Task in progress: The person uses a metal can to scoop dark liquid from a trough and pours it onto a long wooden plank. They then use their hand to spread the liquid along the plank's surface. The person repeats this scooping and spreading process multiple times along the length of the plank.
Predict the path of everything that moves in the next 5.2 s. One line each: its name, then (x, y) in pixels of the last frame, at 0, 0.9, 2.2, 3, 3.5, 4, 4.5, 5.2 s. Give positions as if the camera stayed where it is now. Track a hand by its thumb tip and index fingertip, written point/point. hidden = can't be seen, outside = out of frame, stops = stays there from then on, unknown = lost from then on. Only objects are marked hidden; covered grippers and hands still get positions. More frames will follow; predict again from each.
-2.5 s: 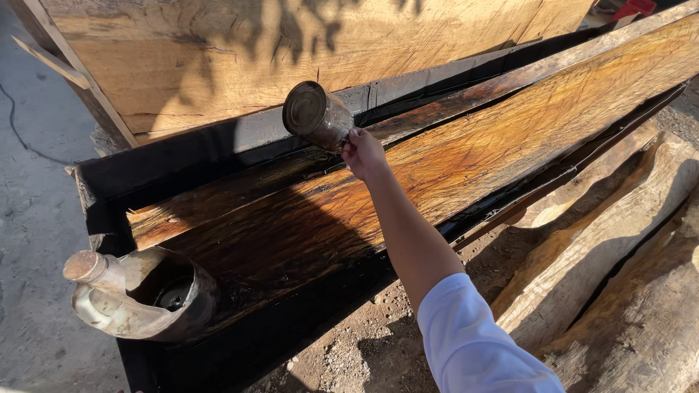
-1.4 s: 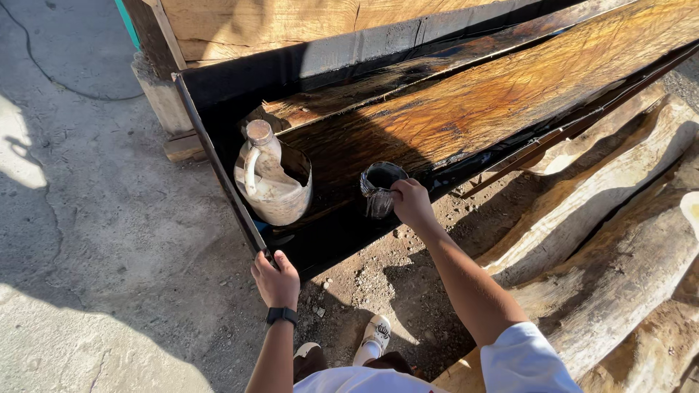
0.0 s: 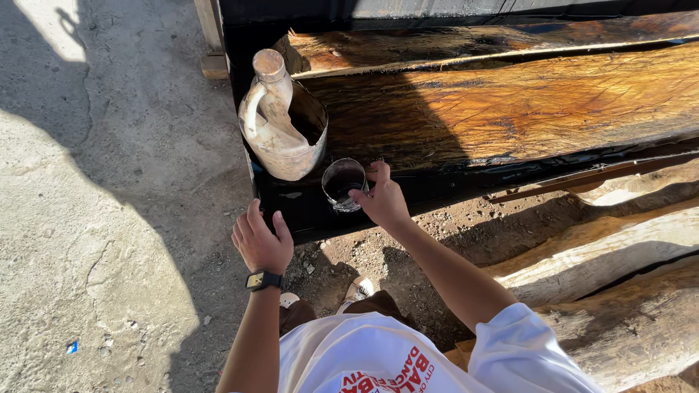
small metal can: (345, 184) (335, 194) (347, 203) (362, 174) (353, 114) (347, 114) (354, 107) (337, 208)
left hand: (277, 213)/(256, 199) (288, 214)/(270, 200) (291, 214)/(272, 202) (290, 215)/(272, 202) (295, 212)/(278, 198) (303, 209)/(287, 196) (299, 209)/(283, 196) (286, 216)/(268, 203)
right hand: (352, 193)/(372, 168) (347, 194)/(336, 190) (361, 224)/(342, 204) (378, 202)/(374, 177) (371, 145)/(366, 98) (371, 134)/(357, 83) (372, 137)/(356, 75) (362, 224)/(332, 185)

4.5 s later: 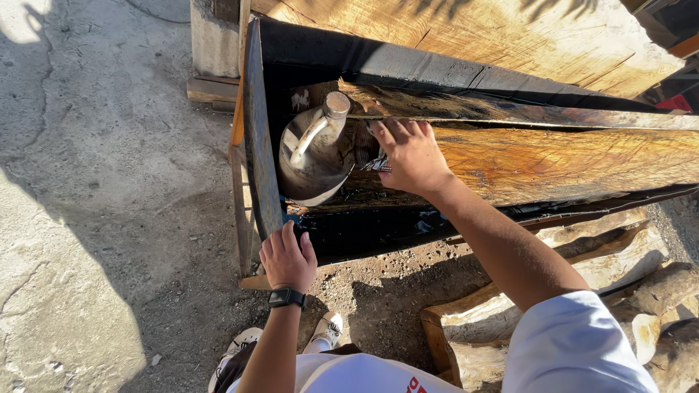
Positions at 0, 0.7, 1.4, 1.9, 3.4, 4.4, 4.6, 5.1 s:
small metal can: (371, 147) (334, 237) (328, 238) (330, 233) (376, 147) (325, 240) (321, 240) (329, 234)
left hand: (305, 234)/(289, 221) (292, 240)/(276, 227) (292, 242)/(277, 228) (293, 242)/(279, 229) (304, 236)/(290, 224) (280, 229)/(250, 215) (294, 236)/(256, 217) (301, 235)/(269, 213)
right hand: (383, 174)/(378, 121) (357, 254)/(330, 215) (341, 255)/(324, 213) (344, 253)/(331, 210) (379, 177)/(384, 120) (331, 253)/(313, 215) (332, 254)/(314, 218) (343, 253)/(329, 210)

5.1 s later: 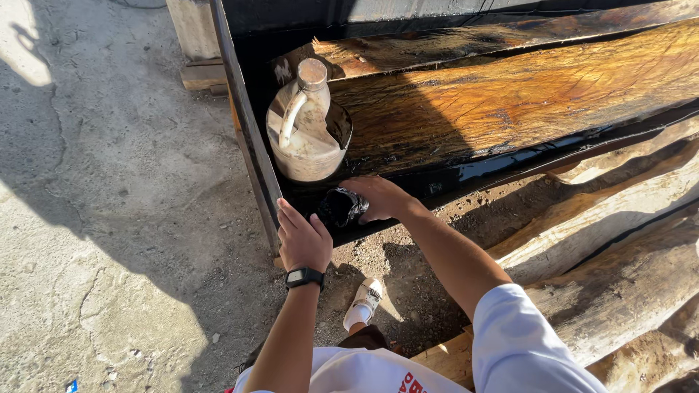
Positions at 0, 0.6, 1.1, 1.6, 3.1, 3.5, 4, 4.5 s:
small metal can: (345, 207) (388, 132) (359, 119) (358, 116) (337, 206) (373, 179) (364, 125) (347, 114)
right hand: (362, 224)/(340, 182) (396, 166)/(405, 102) (375, 148)/(363, 86) (378, 127)/(348, 89) (355, 220)/(331, 186) (388, 208)/(385, 158) (380, 153)/(369, 91) (367, 127)/(337, 87)

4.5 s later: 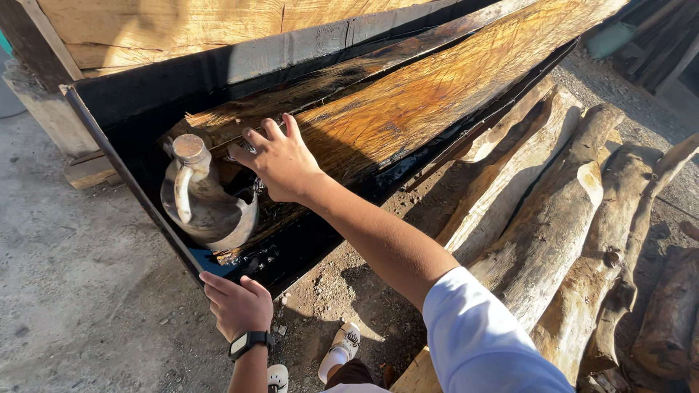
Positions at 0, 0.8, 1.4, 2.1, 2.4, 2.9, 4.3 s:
small metal can: (249, 169) (278, 259) (283, 257) (299, 208) (283, 170) (261, 170) (288, 255)
right hand: (272, 175)/(231, 148) (300, 259)/(264, 240) (286, 270)/(257, 249) (317, 236)/(300, 183) (303, 195)/(281, 138) (286, 178)/(246, 148) (299, 261)/(267, 241)

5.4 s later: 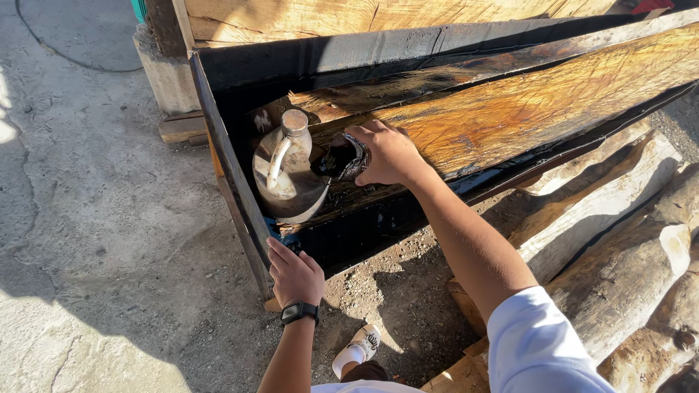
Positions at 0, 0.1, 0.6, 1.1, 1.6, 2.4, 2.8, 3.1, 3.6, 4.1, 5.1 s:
small metal can: (343, 156) (337, 158) (349, 152) (323, 245) (319, 250) (346, 218) (357, 162) (336, 163) (359, 165) (315, 248) (325, 232)
right hand: (362, 186)/(349, 127) (358, 182)/(338, 129) (369, 167)/(345, 127) (344, 257)/(315, 223) (324, 259)/(301, 233) (361, 245)/(351, 195) (369, 190)/(364, 130) (362, 175)/(334, 134) (374, 189)/(362, 139) (336, 255)/(305, 229) (345, 256)/(328, 208)

